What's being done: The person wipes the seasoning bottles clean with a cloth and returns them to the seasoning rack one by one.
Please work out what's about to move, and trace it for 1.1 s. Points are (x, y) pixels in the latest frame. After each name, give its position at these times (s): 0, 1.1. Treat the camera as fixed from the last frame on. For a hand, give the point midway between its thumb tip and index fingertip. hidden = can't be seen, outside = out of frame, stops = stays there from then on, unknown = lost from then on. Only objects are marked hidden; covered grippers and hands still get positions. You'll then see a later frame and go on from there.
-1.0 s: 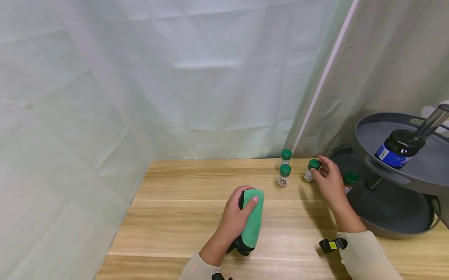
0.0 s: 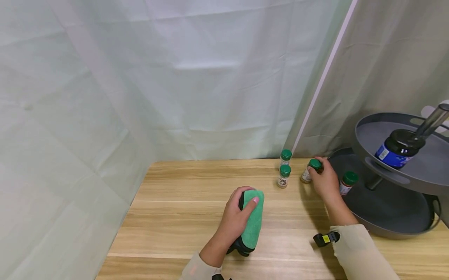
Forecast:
green-capped seasoning bottle: (311, 171) (300, 184)
right hand: (307, 161) (292, 170)

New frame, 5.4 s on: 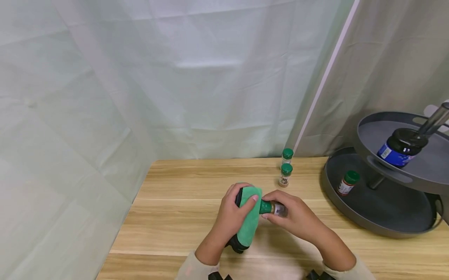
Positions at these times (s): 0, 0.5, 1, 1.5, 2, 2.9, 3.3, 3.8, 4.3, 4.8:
green and black cloth: (248, 219) (246, 218) (253, 222) (261, 227) (265, 232) (254, 221) (262, 229) (259, 224) (254, 220) (262, 228)
green-capped seasoning bottle: (273, 208) (274, 205) (275, 213) (280, 204) (288, 199) (273, 209) (283, 200) (276, 203) (271, 207) (281, 199)
left hand: (249, 191) (245, 189) (250, 192) (260, 199) (267, 205) (251, 192) (263, 201) (256, 195) (249, 191) (261, 199)
right hand: (255, 210) (258, 202) (264, 192) (275, 183) (287, 179) (268, 189) (282, 182) (272, 184) (264, 189) (276, 181)

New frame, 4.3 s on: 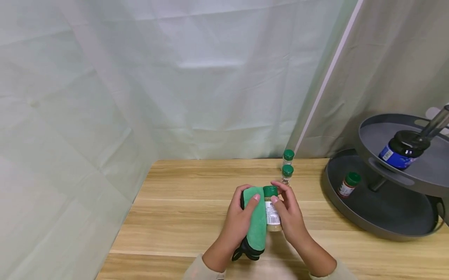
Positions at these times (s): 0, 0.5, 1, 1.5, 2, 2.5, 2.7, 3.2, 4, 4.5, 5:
green and black cloth: (255, 221) (263, 229) (260, 226) (253, 220) (265, 231) (262, 227) (259, 225) (254, 220) (263, 230) (254, 220) (259, 224)
green-capped seasoning bottle: (272, 208) (282, 200) (277, 204) (270, 207) (285, 197) (280, 199) (276, 202) (271, 208) (283, 199) (271, 205) (277, 203)
left hand: (250, 192) (262, 201) (257, 197) (248, 190) (264, 202) (260, 198) (255, 195) (249, 191) (262, 200) (250, 191) (256, 195)
right hand: (265, 190) (277, 182) (274, 184) (262, 191) (284, 181) (277, 183) (272, 185) (262, 190) (280, 183) (265, 189) (271, 186)

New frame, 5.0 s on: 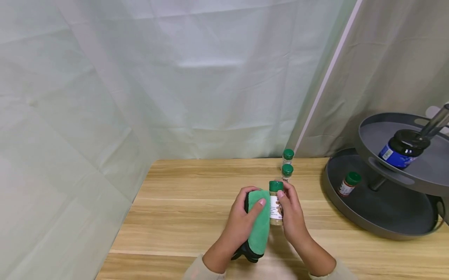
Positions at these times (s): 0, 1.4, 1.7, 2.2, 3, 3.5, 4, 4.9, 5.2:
green and black cloth: (258, 224) (256, 222) (264, 230) (261, 227) (258, 224) (263, 229) (255, 221) (265, 232) (263, 228)
green-capped seasoning bottle: (276, 203) (274, 206) (285, 198) (279, 202) (277, 205) (284, 200) (271, 207) (286, 201) (280, 203)
left hand: (255, 195) (253, 193) (263, 201) (259, 197) (257, 196) (262, 201) (251, 192) (265, 202) (261, 198)
right hand: (271, 186) (268, 188) (280, 183) (275, 184) (269, 187) (282, 183) (266, 189) (283, 182) (275, 184)

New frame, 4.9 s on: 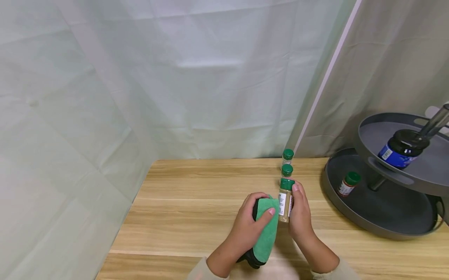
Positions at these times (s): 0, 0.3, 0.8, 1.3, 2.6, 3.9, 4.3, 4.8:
green and black cloth: (265, 232) (262, 228) (255, 220) (263, 229) (260, 228) (258, 225) (263, 231) (263, 230)
green-capped seasoning bottle: (286, 201) (279, 203) (271, 207) (285, 198) (290, 187) stops
left hand: (265, 202) (260, 198) (250, 191) (262, 199) (259, 199) (255, 195) (262, 201) (262, 200)
right hand: (282, 182) (275, 184) (260, 193) (280, 183) (285, 177) stops

